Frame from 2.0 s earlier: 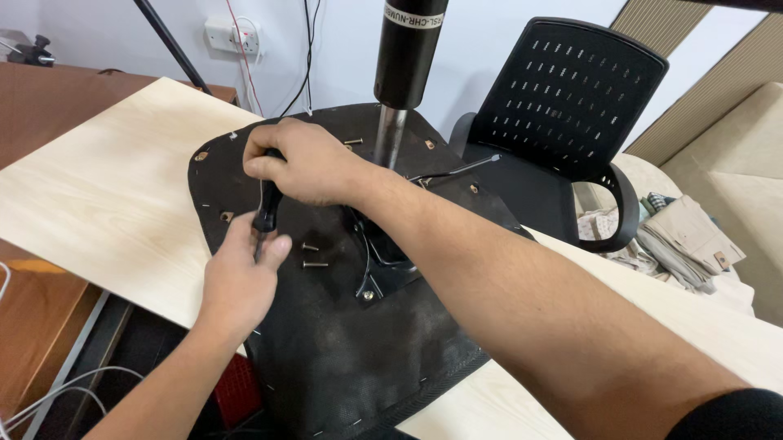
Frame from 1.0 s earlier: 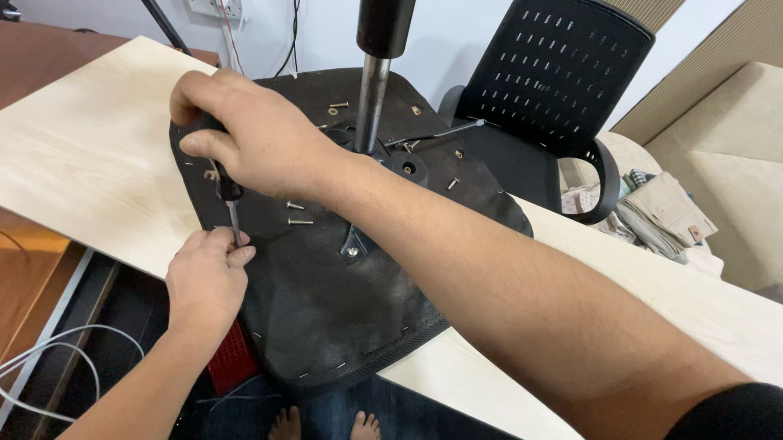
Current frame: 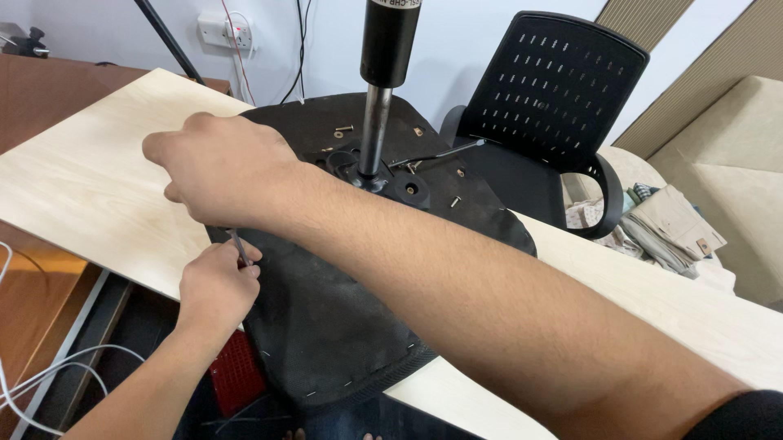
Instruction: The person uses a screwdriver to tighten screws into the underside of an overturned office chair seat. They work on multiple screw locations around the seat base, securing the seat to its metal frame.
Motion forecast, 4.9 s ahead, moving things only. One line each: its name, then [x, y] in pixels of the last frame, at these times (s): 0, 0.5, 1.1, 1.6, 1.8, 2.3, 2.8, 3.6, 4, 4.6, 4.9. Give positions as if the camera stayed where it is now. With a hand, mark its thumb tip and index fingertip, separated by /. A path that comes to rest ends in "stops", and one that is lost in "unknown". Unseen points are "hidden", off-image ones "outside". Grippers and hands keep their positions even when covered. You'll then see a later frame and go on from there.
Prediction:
black-handled screwdriver: [235, 236] [232, 227] [246, 211] [241, 213] [240, 218] [238, 222] [244, 217] [231, 214] [232, 215] stops
right hand: [182, 193]/[179, 167] [192, 190]/[195, 169] [220, 177]/[230, 148] [218, 176]/[219, 154] [229, 194]/[214, 161] [242, 189]/[207, 148] [225, 191]/[213, 137] [192, 182]/[199, 159] [223, 176]/[208, 157] [223, 186]/[215, 141] [221, 181]/[193, 146]

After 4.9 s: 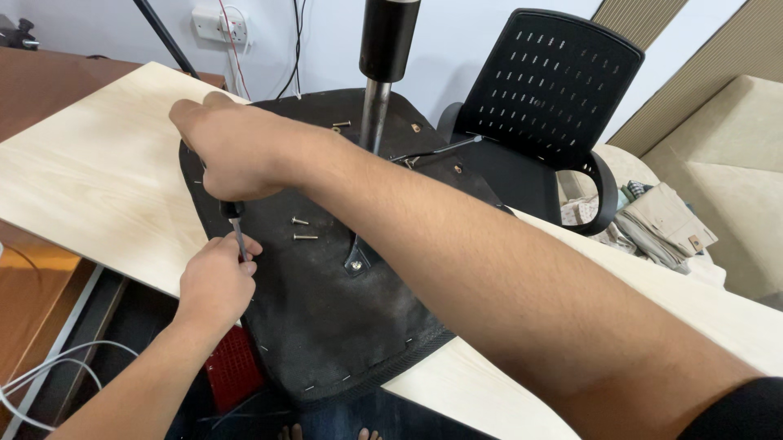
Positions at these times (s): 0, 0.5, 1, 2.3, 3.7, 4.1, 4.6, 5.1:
black-handled screwdriver: [232, 210] [241, 222] [233, 228] [224, 198] [230, 192] [240, 191] stops
left hand: [247, 265]/[252, 254] [252, 275]/[248, 237] [250, 260]/[252, 253] [242, 231]/[245, 224] [252, 242]/[257, 231] [254, 246]/[249, 248] stops
right hand: [218, 169]/[190, 134] [228, 177]/[204, 148] [224, 193]/[189, 168] [186, 169]/[201, 153] [196, 164]/[213, 146] [241, 162]/[224, 142] [245, 168]/[229, 137] [242, 157]/[226, 137]

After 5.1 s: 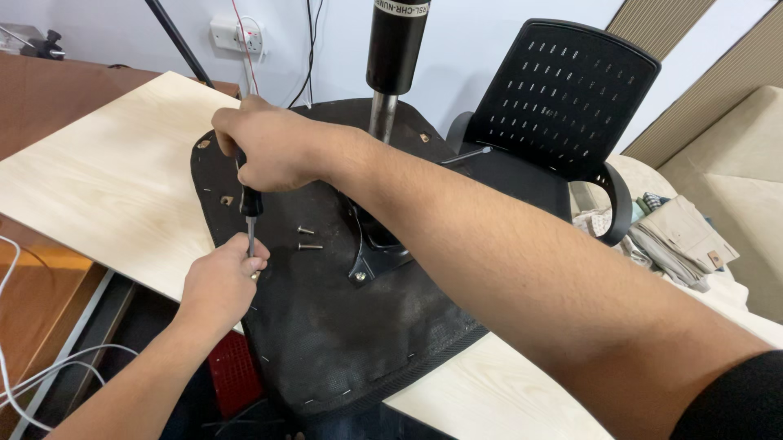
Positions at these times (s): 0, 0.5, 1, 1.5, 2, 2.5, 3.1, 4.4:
black-handled screwdriver: [251, 204] [245, 209] [252, 206] [253, 207] [250, 214] [251, 211] [244, 217] [254, 230]
left hand: [258, 262]/[263, 259] [255, 262]/[262, 257] [258, 264]/[265, 261] [256, 265]/[264, 261] [255, 268]/[263, 263] [256, 268]/[263, 263] [254, 279]/[260, 258] [257, 271]/[255, 269]
right hand: [252, 173]/[237, 153] [242, 178]/[224, 160] [251, 172]/[234, 157] [254, 175]/[241, 157] [246, 183]/[243, 160] [229, 180]/[237, 149] [223, 189]/[227, 165] [231, 199]/[239, 161]

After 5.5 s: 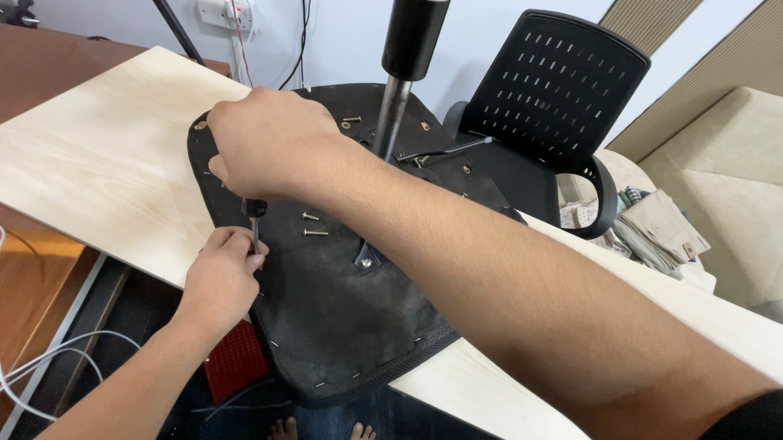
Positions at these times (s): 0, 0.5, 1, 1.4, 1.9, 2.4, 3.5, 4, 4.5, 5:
black-handled screwdriver: [253, 208] [252, 207] [251, 205] [243, 210] [249, 214] [249, 217] [254, 211] [253, 219] [251, 223] [252, 228]
left hand: [253, 260]/[259, 254] [252, 259]/[258, 254] [253, 258]/[258, 252] [266, 258]/[257, 255] [261, 255]/[259, 253] [259, 256]/[260, 253] [258, 266]/[252, 242] [271, 232]/[256, 232] [266, 231]/[260, 228] [240, 264]/[252, 243]
right hand: [229, 167]/[242, 142] [224, 167]/[225, 134] [258, 170]/[239, 153] [197, 163]/[205, 138] [220, 170]/[227, 152] [249, 175]/[224, 151] [235, 170]/[232, 135] [254, 202]/[225, 125] [248, 200]/[229, 155] [249, 184]/[199, 130]

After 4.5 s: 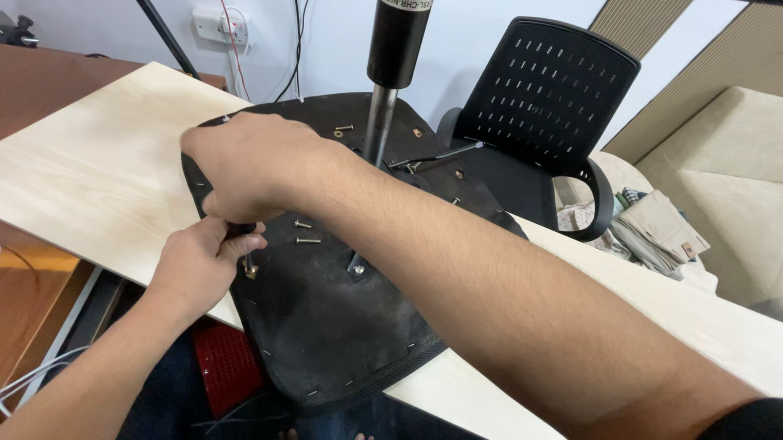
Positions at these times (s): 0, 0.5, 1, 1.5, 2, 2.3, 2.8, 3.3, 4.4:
left hand: [258, 236]/[253, 233] [234, 270]/[246, 249] [240, 268]/[250, 253] [253, 266]/[254, 255] [265, 249]/[250, 257] [262, 248]/[253, 257] [258, 250]/[257, 255] [267, 211]/[236, 210] [261, 212]/[259, 206]
right hand: [236, 205]/[218, 162] [238, 190]/[189, 140] [228, 200]/[184, 156] [238, 201]/[205, 168] [249, 204]/[215, 173] [221, 188]/[231, 172] [221, 185]/[228, 169] [220, 192]/[234, 157] [235, 199]/[241, 175]

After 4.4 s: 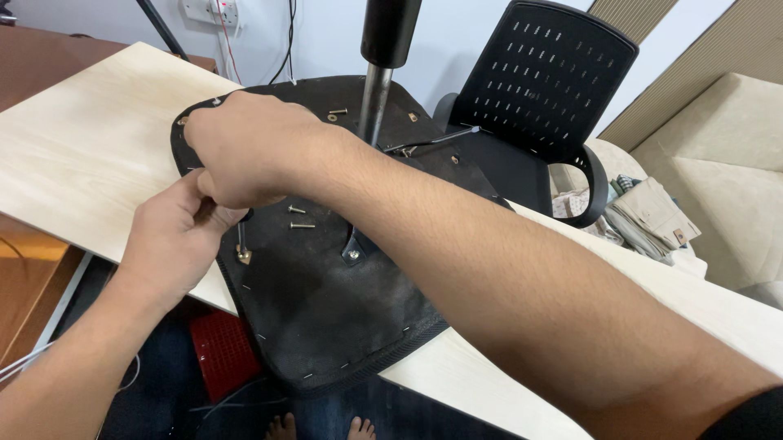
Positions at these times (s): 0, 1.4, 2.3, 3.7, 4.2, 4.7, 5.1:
black-handled screwdriver: [241, 218] [235, 229] [230, 234] [228, 233] [242, 243] [345, 254] hidden
metal screw: [243, 254] [230, 249] [217, 263] [222, 263] [241, 269] stops
left hand: [249, 200]/[247, 193] [239, 207]/[223, 195] [236, 211]/[232, 198] [238, 208]/[234, 193] [226, 235]/[223, 230] [245, 278]/[214, 285] [260, 285]/[252, 298]
right hand: [220, 185]/[227, 160] [231, 214]/[202, 155] [204, 198]/[211, 169] [182, 192]/[177, 157] [196, 153]/[201, 130] [311, 186]/[308, 191] [308, 238]/[303, 218]

